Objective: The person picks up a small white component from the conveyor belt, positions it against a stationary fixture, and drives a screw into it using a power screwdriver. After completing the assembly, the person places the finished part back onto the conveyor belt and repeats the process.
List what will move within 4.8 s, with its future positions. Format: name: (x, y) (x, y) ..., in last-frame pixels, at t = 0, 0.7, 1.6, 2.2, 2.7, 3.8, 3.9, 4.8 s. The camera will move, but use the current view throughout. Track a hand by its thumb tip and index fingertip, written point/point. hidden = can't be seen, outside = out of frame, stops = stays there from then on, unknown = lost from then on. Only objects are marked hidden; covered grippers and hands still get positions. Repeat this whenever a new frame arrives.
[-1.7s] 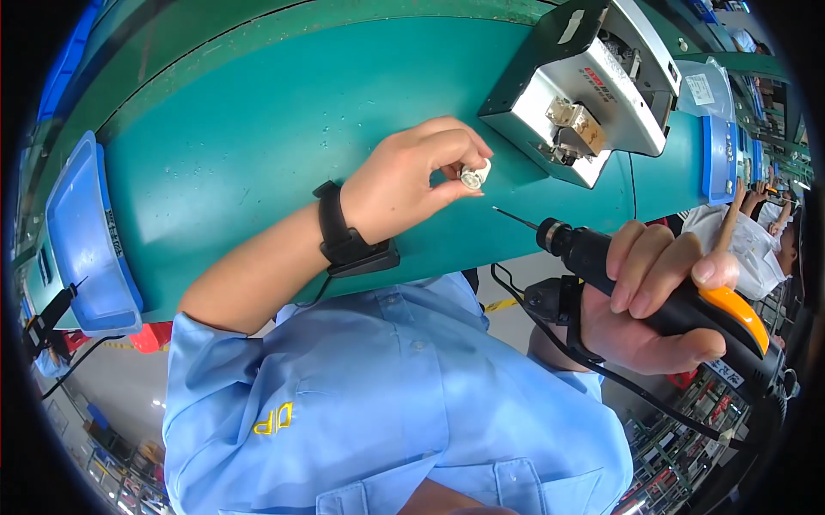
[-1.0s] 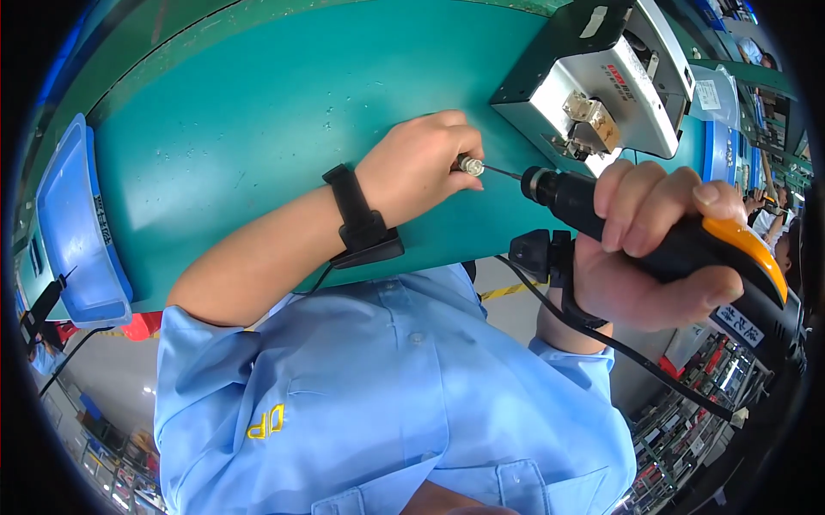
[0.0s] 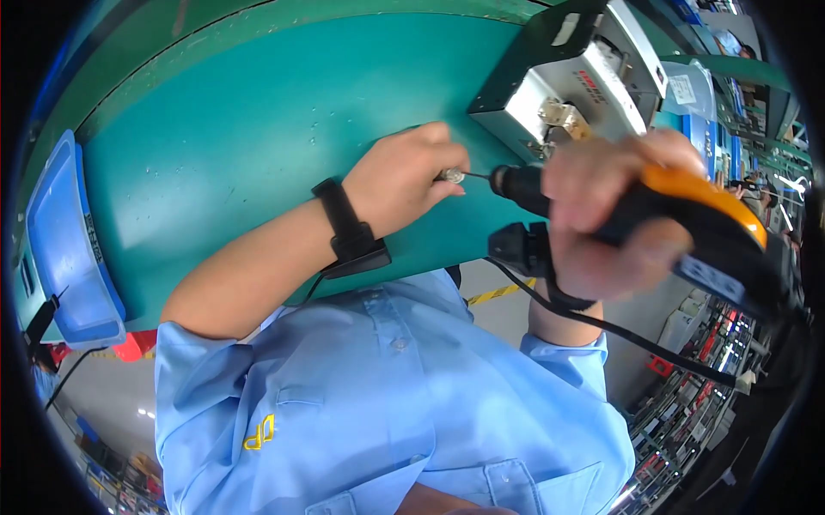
black and orange power screwdriver: (644, 219) (706, 209) (642, 207) (647, 209) (664, 307) (558, 185) (559, 176) (564, 181)
small white component: (452, 175) (417, 177) (444, 174) (453, 172) outside outside stops
left hand: (455, 192)/(458, 173) (443, 186)/(452, 171) (445, 185)/(456, 170) (451, 182)/(461, 167) outside (380, 128)/(381, 111) (382, 128)/(383, 111) (362, 115)/(365, 98)
right hand: (706, 264)/(660, 158) (758, 263)/(742, 173) (718, 276)/(666, 150) (648, 256)/(588, 133) (635, 336)/(637, 257) (554, 141)/(558, 106) (550, 133)/(558, 97) (537, 156)/(545, 104)

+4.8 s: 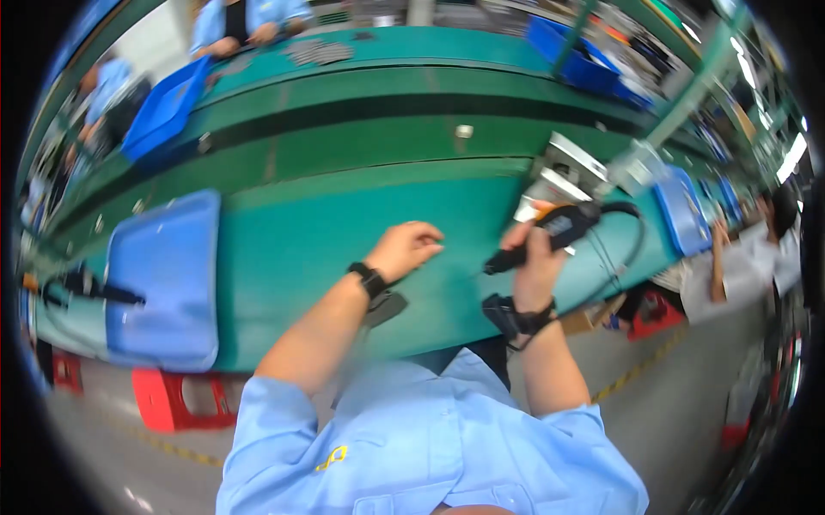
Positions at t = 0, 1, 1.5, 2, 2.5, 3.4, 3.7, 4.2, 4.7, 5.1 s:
black and orange power screwdriver: (548, 234) (547, 236) (541, 226) (571, 224) (606, 238) (595, 252) (623, 244) (637, 205) (617, 189) (594, 194)
small white component: (204, 142) (204, 142) (204, 142) (204, 142) (242, 143) (381, 274) (409, 296) (443, 302) (447, 310) (475, 302)
left hand: (435, 249)/(435, 240) (412, 254)/(415, 244) (414, 254)/(418, 244) (358, 195)/(360, 184) (284, 142)/(249, 136) (445, 250)/(443, 236) (464, 277)/(466, 260) (474, 279)/(479, 264) (478, 284)/(484, 269) (484, 278)/(486, 264)
right hand: (530, 225)/(529, 204) (512, 246)/(524, 206) (508, 241)/(522, 203) (539, 235)/(557, 206) (590, 234)/(602, 217) (559, 253)/(571, 229) (587, 251)/(597, 226) (675, 196)/(650, 172) (647, 180)/(614, 169) (630, 163)/(591, 159)

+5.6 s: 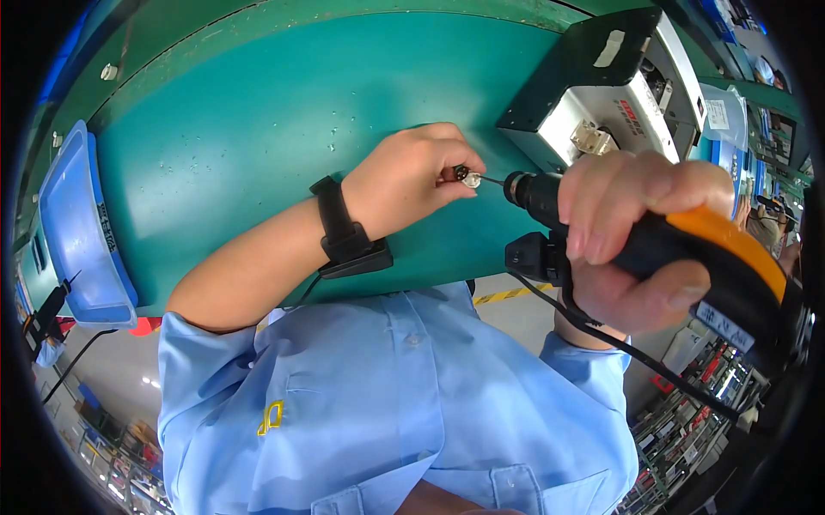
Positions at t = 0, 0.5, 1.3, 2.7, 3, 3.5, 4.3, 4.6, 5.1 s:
black and orange power screwdriver: (657, 245) (673, 251) (729, 208) (705, 306) (723, 314) (751, 302) (699, 308) (680, 300) (693, 319)
small white component: (469, 178) (476, 178) (473, 177) outside outside stops
small white component: (110, 72) (110, 72) (110, 72) (110, 72) outside (451, 171) (466, 191) stops
left hand: (465, 193)/(477, 173) (473, 192)/(479, 175) (456, 190)/(467, 173) outside (210, 4)/outside (426, 175)/(437, 157) (455, 200)/(465, 179) (458, 203)/(467, 184) (462, 199)/(467, 182)
right hand: (750, 363)/(748, 233) (758, 403)/(789, 283) (787, 240)/(761, 171) (743, 384)/(761, 293) (757, 385)/(773, 300) (767, 380)/(787, 268) (734, 408)/(741, 259) (701, 405)/(670, 215) (673, 397)/(645, 215)

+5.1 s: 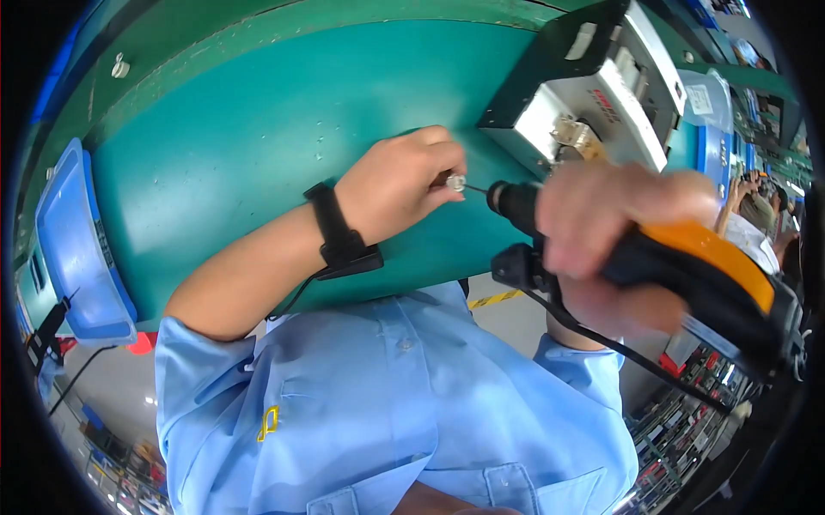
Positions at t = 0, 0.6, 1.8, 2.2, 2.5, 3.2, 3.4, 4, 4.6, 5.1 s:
black and orange power screwdriver: (651, 255) (723, 217) (648, 226) (693, 285) (710, 288) (731, 237) (731, 193) (649, 228) (683, 269) (727, 234)
small white component: (455, 183) (462, 181) (458, 180) outside outside stops
small white component: (120, 67) (120, 67) (120, 67) (120, 67) (205, 9) (448, 175) (457, 177) stops
left hand: (454, 194)/(457, 177) (440, 191)/(453, 172) (454, 194)/(460, 179) outside (210, 19)/outside (433, 186)/(443, 167) (443, 189)/(450, 168) (458, 196)/(466, 174) stops
right hand: (645, 321)/(599, 178) (777, 260)/(753, 175) (659, 276)/(592, 139) (742, 370)/(750, 284) (751, 359)/(760, 273) (782, 271)/(756, 175) (791, 211)/(754, 135) (720, 279)/(637, 140) (728, 372)/(709, 186) (782, 303)/(770, 204)

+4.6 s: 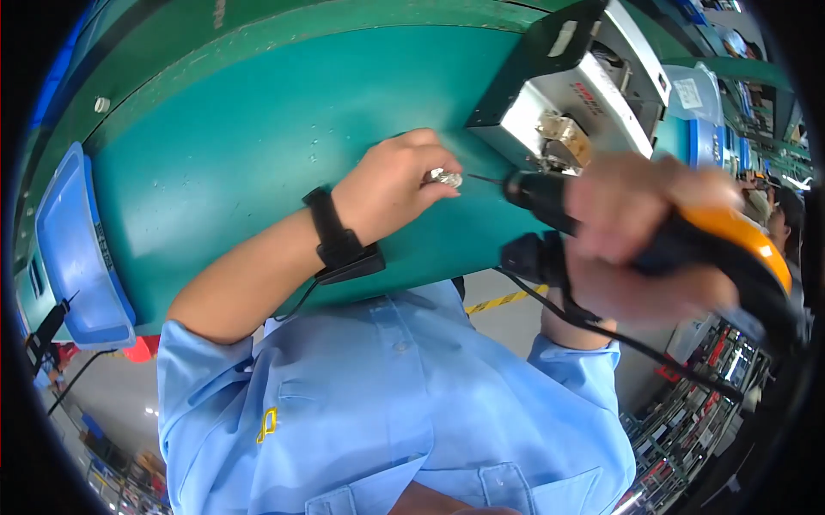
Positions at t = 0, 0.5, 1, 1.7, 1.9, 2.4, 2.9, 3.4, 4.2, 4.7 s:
black and orange power screwdriver: (657, 234) (708, 211) (666, 197) (617, 233) (601, 235) (640, 232) (690, 275) (721, 235) (664, 232) (621, 210)
small white component: (446, 178) (443, 178) (447, 174) (460, 185) (460, 187) (459, 177) outside stops
small white component: (102, 104) (102, 104) (102, 104) (102, 104) (102, 104) (102, 104) (280, 95) (457, 133) (482, 174) (441, 175)
left hand: (450, 192)/(454, 173) (448, 195)/(454, 174) (448, 188)/(456, 169) (456, 194)/(463, 180) (457, 199)/(466, 180) (451, 185)/(453, 167) (237, 13)/outside (389, 158)/(398, 140) (452, 198)/(459, 178) (456, 202)/(463, 183)
right hand: (717, 329)/(675, 157) (771, 273)/(748, 177) (753, 221)/(697, 133) (687, 349)/(652, 193) (659, 342)/(619, 193) (688, 345)/(695, 207) (742, 332)/(739, 243) (765, 307)/(755, 198) (720, 319)/(687, 181) (661, 267)/(572, 122)

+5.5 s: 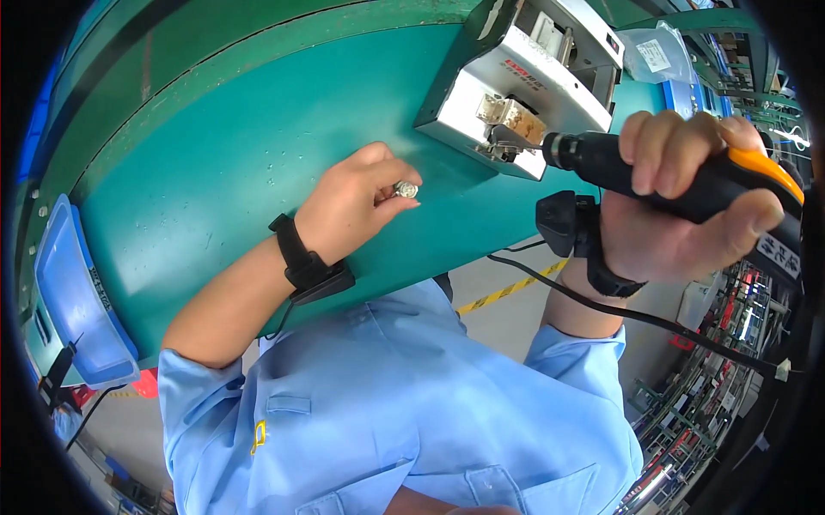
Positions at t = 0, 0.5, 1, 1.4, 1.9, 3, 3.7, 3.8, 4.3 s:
black and orange power screwdriver: (683, 180) (666, 137) (661, 121) (559, 208) (552, 247) (665, 289) (655, 250) (680, 246) (698, 192)
small white component: (405, 189) (402, 189) (401, 187) (399, 184) (410, 193) (374, 86) outside outside hidden
small white component: (43, 211) (43, 211) (43, 211) (43, 211) (43, 211) (43, 211) (76, 155) (94, 118) (366, 188)
left hand: (410, 205)/(413, 184) (406, 204)/(412, 181) (407, 200)/(412, 179) (409, 199)/(413, 179) (416, 205)/(418, 190) (377, 100)/(374, 81) (70, 159)/(72, 151) (95, 124)/(96, 114) (381, 201)/(375, 186)
right hand: (770, 247)/(727, 120) (762, 150)/(692, 66) (761, 125)/(680, 40) (678, 307)/(577, 144) (648, 373)/(580, 196) (733, 400)/(747, 277) (721, 315)/(708, 195) (754, 339)/(759, 204) (765, 226)/(716, 118)

